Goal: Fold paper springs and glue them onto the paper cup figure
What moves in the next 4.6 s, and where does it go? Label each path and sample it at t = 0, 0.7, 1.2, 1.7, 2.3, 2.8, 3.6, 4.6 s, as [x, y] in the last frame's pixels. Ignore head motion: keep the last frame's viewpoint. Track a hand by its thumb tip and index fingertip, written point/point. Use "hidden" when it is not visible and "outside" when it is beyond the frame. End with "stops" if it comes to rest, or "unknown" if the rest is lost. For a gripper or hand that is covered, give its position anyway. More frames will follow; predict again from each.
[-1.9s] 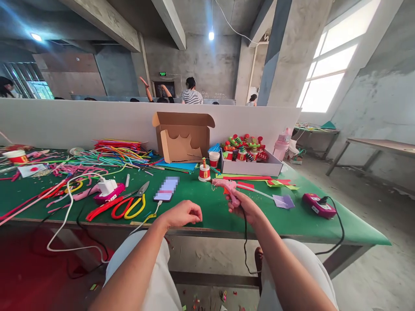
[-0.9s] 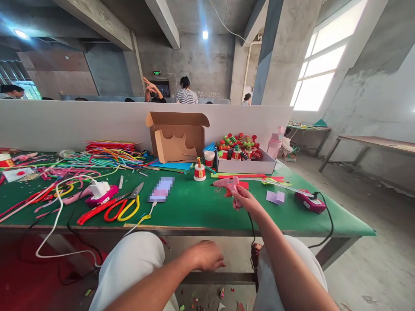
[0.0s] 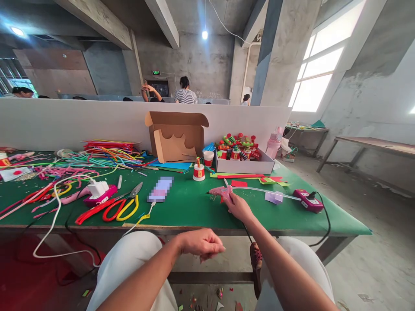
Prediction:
pink hot glue gun: [224, 193] [225, 198] [225, 198] [225, 198] [225, 198] [225, 198] [260, 184] [257, 196]
left hand: [230, 252]/[210, 255] [221, 237]/[203, 247] [199, 200]/[188, 213] [175, 178]/[170, 191] [194, 205]/[202, 205] outside [206, 297]/[213, 295] [207, 298]/[212, 298]
right hand: [224, 197]/[224, 201] [209, 209]/[191, 222] [205, 226]/[208, 242] outside [211, 277]/[202, 268] [226, 204]/[233, 210] [259, 196]/[262, 197] [258, 204]/[259, 206]

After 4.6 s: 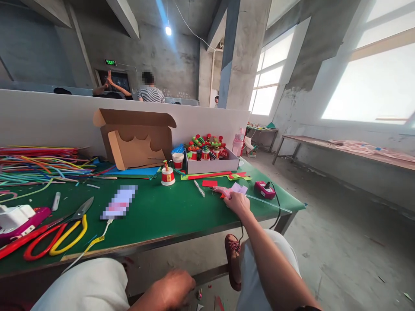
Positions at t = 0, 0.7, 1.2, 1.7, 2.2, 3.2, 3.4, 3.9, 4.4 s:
lilac paper piece: [239, 188] [239, 189] [213, 194] [177, 204] [172, 200] [168, 207] [172, 204] [177, 205] [181, 203]
left hand: [182, 305]/[188, 302] [187, 305]/[192, 306] [184, 197]/[186, 202] [179, 205]/[175, 214] [172, 198]/[170, 208] [175, 198]/[176, 200] [175, 196]/[180, 200] [175, 197]/[180, 191] [179, 206]/[178, 200]
right hand: [227, 199]/[228, 201] [242, 189]/[241, 185] [218, 190]/[219, 194] [180, 204]/[182, 206] [176, 208]/[174, 201] [174, 216]/[166, 218] [177, 208]/[172, 210] [181, 203]/[178, 204] [184, 199]/[184, 203]

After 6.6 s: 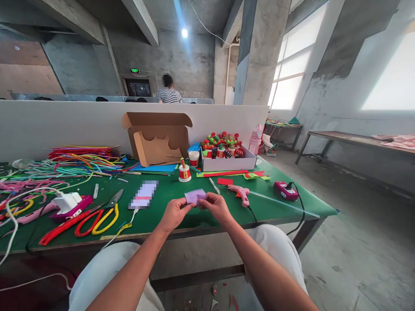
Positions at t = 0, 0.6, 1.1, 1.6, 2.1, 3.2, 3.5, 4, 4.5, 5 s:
lilac paper piece: [195, 197] [199, 185] [235, 180] stops
lime green paper sheet: [250, 175] [253, 172] [255, 170] [189, 188] [195, 198] [189, 206] [196, 198] [195, 198] [192, 200] [192, 206]
left hand: [197, 205]/[198, 204] [201, 189]/[200, 193] [228, 179]/[227, 170] [189, 199]/[190, 200] [194, 201]/[195, 204] [191, 196]/[185, 202] [181, 189]/[181, 192] [189, 197]/[186, 199] [185, 194]/[183, 197] [188, 203]/[190, 202]
right hand: [197, 199]/[198, 202] [259, 178]/[253, 178] [256, 176]/[256, 173] [202, 189]/[197, 187] [204, 200]/[194, 195] [200, 201]/[191, 202] [206, 197]/[201, 197] [204, 199]/[200, 199] [201, 205]/[198, 209] [200, 209]/[198, 211]

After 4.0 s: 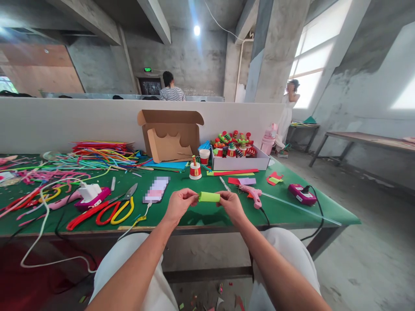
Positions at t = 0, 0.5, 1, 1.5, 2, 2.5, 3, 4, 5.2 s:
lime green paper sheet: [209, 197] [206, 199] [206, 204] [214, 199] [222, 198] [206, 206] [208, 206] [207, 200] [205, 202]
left hand: [202, 195]/[199, 197] [198, 192]/[195, 195] [201, 201]/[203, 201] [207, 201]/[210, 204] [211, 204]/[213, 194] [214, 208]/[215, 202] [207, 199]/[206, 200] [204, 195]/[201, 196] [206, 201]/[203, 197]
right hand: [216, 198]/[212, 197] [213, 204]/[210, 207] [212, 207]/[210, 209] [210, 192]/[207, 198] [208, 197]/[212, 199] [201, 215]/[206, 215] [203, 211]/[201, 212] [205, 207]/[205, 194] [208, 197]/[210, 207]

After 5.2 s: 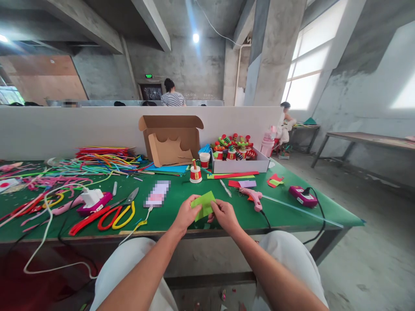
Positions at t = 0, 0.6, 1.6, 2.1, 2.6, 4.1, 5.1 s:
lime green paper sheet: [204, 205] [204, 201] [204, 202] [206, 205] [211, 201] [215, 207] [232, 186]
left hand: [205, 204]/[203, 200] [205, 200]/[201, 201] [201, 196]/[194, 201] [205, 201]/[196, 205] [212, 206]/[208, 208] [216, 212]/[209, 217] [211, 210]/[206, 221]
right hand: [208, 200]/[210, 210] [210, 198]/[213, 205] [215, 194]/[214, 199] [214, 196]/[219, 200] [212, 197]/[211, 198] [218, 195]/[217, 197] [235, 184]/[239, 190]

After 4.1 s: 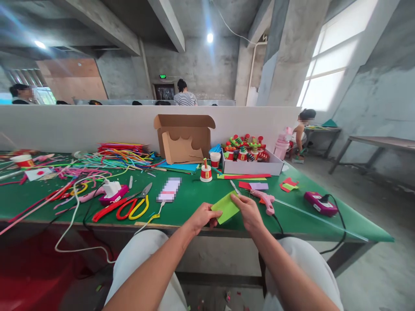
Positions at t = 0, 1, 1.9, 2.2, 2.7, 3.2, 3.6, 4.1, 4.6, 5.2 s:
lilac paper piece: [259, 186] hidden [259, 184] [265, 166] [264, 170] stops
lime green paper sheet: [226, 207] [244, 188] [264, 176] [270, 172] stops
small red paper rectangle: [244, 185] [244, 185] [244, 185] [244, 185] [244, 185] [244, 185] [247, 185] [249, 174] stops
left hand: [227, 212]/[220, 217] [222, 210]/[217, 220] [214, 201]/[210, 213] [213, 202]/[210, 214] [212, 203]/[210, 214] [212, 205]/[211, 215] [212, 205]/[211, 216] [212, 206]/[212, 216] [202, 196]/[201, 206] [187, 167]/[188, 169]
right hand: [229, 195]/[228, 197] [247, 186]/[251, 192] [266, 186]/[263, 187] [269, 172]/[267, 171] [243, 175]/[240, 177] [247, 189]/[244, 184] [248, 187]/[244, 185] [250, 170]/[246, 167] [219, 165]/[216, 176] [200, 178]/[206, 188]

